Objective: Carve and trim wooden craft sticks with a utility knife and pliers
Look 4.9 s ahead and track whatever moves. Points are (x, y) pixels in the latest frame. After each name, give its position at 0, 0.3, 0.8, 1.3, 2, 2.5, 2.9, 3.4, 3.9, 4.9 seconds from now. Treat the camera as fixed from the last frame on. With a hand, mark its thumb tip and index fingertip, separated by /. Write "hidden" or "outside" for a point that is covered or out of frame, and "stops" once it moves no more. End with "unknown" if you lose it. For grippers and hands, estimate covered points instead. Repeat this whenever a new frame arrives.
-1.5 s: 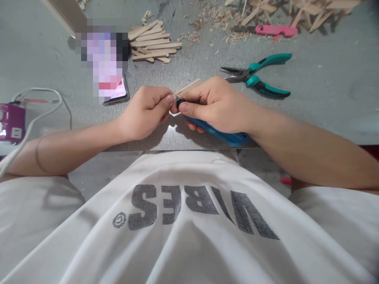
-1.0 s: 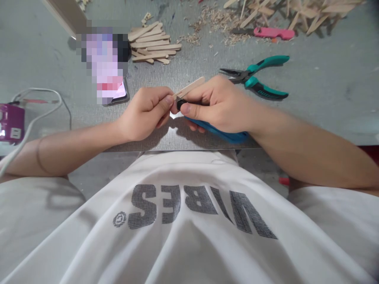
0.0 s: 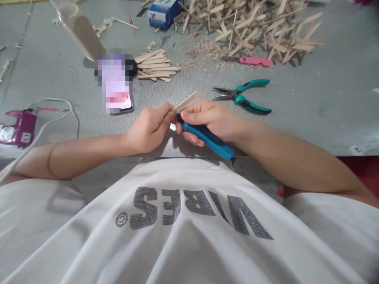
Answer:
blue utility knife: (205, 137) (206, 136) (207, 135) (208, 135) (197, 136) (205, 136) (208, 134) (199, 138) (195, 136) (201, 104)
wooden craft stick: (184, 103) (184, 103) (182, 102) (181, 103) (177, 99) (180, 102) (180, 102) (177, 103) (177, 100) (176, 128)
left hand: (178, 112)/(168, 127) (174, 112)/(169, 127) (174, 111)/(169, 126) (173, 114)/(168, 125) (169, 110)/(165, 123) (170, 112)/(166, 124) (170, 112)/(167, 124) (169, 114)/(164, 126) (171, 107)/(164, 125) (168, 127)/(161, 129)
right hand: (169, 114)/(181, 133) (171, 117)/(181, 132) (175, 116)/(178, 130) (171, 116)/(180, 127) (166, 113)/(175, 125) (170, 115)/(178, 128) (172, 114)/(178, 125) (169, 114)/(175, 125) (167, 111)/(176, 124) (196, 117)/(184, 95)

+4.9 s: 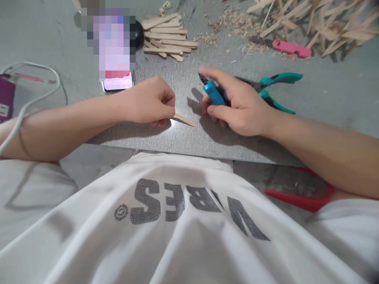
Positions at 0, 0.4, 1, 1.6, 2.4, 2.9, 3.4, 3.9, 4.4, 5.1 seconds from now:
blue utility knife: (214, 94) (243, 98) (259, 131) (235, 136) (228, 141) (229, 140) (224, 142) (226, 142) (230, 140) (236, 137)
wooden craft stick: (181, 119) (175, 125) (179, 124) (181, 128) (183, 128) (181, 128) (182, 128) stops
right hand: (205, 110)/(196, 80) (227, 73)/(231, 83) (216, 144)/(210, 124) (189, 130)/(185, 122) (196, 134)/(188, 129) (186, 136)/(181, 124) (194, 134)/(186, 130) (194, 132)/(186, 128) (195, 135)/(189, 130) (197, 131)/(186, 123)

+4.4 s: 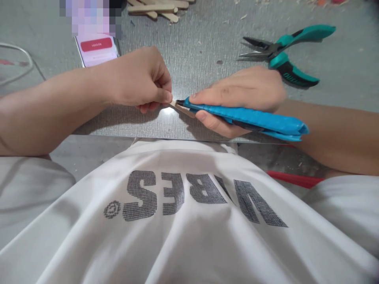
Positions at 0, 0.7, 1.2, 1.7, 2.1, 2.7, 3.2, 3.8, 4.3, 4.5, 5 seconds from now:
blue utility knife: (240, 117) (247, 113) (242, 126) (252, 128) (251, 129) (269, 134) (253, 135) (240, 145) (243, 137) (244, 133) (247, 137)
wooden craft stick: (182, 110) (183, 108) (181, 111) (180, 121) (182, 124) (182, 123) (181, 122) (181, 124) (180, 122) stops
left hand: (165, 101)/(160, 108) (164, 99)/(161, 108) (171, 102)/(159, 106) (160, 125)/(167, 121) (158, 127)/(176, 119) (162, 118)/(170, 125) (160, 121)/(174, 122) (163, 119)/(169, 127) (164, 115)/(167, 127) stops
right hand: (196, 115)/(189, 109) (198, 111)/(185, 103) (201, 122)/(190, 111) (202, 128)/(191, 122) (194, 129)/(195, 124) (204, 126)/(200, 125) (192, 124)/(197, 128) (194, 129)/(196, 133) unknown

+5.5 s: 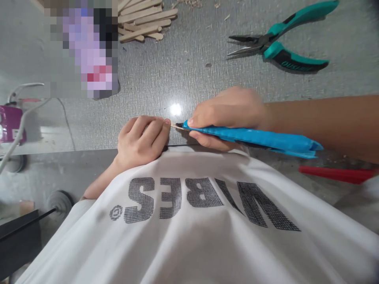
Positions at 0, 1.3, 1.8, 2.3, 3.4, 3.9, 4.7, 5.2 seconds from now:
blue utility knife: (248, 137) (238, 147) hidden hidden (227, 148) (249, 108) (253, 108) (248, 111)
left hand: (162, 126)/(170, 129) (159, 126)/(166, 136) (159, 126)/(165, 133) (158, 126)/(165, 132) (163, 125)/(167, 134) (158, 128)/(168, 130) (167, 140)/(174, 138) (169, 141)/(175, 138)
right hand: (193, 133)/(190, 133) (190, 141)/(191, 140) unknown

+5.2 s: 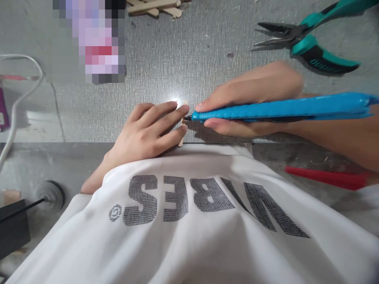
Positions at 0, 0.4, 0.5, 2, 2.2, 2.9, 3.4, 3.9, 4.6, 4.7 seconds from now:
blue utility knife: (277, 110) (277, 113) (276, 114) (319, 74) (347, 94) (263, 109) (316, 51) (350, 18) (337, 1) outside
wooden craft stick: (182, 128) (182, 127) (182, 127) (186, 110) (196, 84) (205, 56) (196, 70) (200, 60) (201, 55) (202, 55)
left hand: (176, 137)/(183, 134) (177, 138)/(183, 134) (177, 138)/(183, 134) (161, 127)/(158, 106) (192, 101)/(183, 104) (191, 77)/(183, 92) (184, 80)/(179, 95) (189, 76)/(184, 91) (190, 75)/(187, 88) (191, 74)/(188, 87)
right hand: (208, 125)/(190, 116) (208, 125)/(191, 116) (207, 125)/(192, 117) (211, 84)/(198, 88) (240, 82)/(215, 71) (213, 96)/(204, 79) (236, 42)/(212, 50) outside/(222, 42) outside/(218, 45) outside/(218, 43)

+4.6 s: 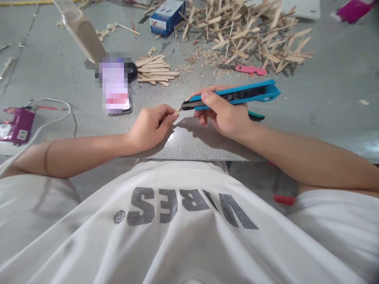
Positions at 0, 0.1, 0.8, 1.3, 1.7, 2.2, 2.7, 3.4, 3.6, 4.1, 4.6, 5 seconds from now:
blue utility knife: (231, 96) (231, 95) (232, 103) (233, 96) (232, 104) (229, 94) (230, 92) (231, 100) (231, 100) (226, 100) (234, 104) (232, 98)
left hand: (175, 116)/(174, 123) (176, 115)/(174, 123) (175, 115)/(172, 121) (175, 116)/(176, 119) (176, 116)/(175, 121) (175, 121)/(178, 122) (174, 117)/(177, 119) (175, 121)/(174, 124) (176, 121)/(174, 124) (178, 122)/(174, 124) (178, 120)/(176, 123) (178, 123)/(176, 127)
right hand: (200, 90)/(190, 103) (200, 90)/(190, 102) (199, 93)/(189, 99) (204, 88)/(192, 96) (200, 97)/(189, 101) (198, 90)/(191, 100) (202, 84)/(192, 96) (200, 94)/(190, 99) (196, 95)/(188, 102) (197, 93)/(188, 101) (201, 98)/(192, 101) (199, 96)/(189, 103)

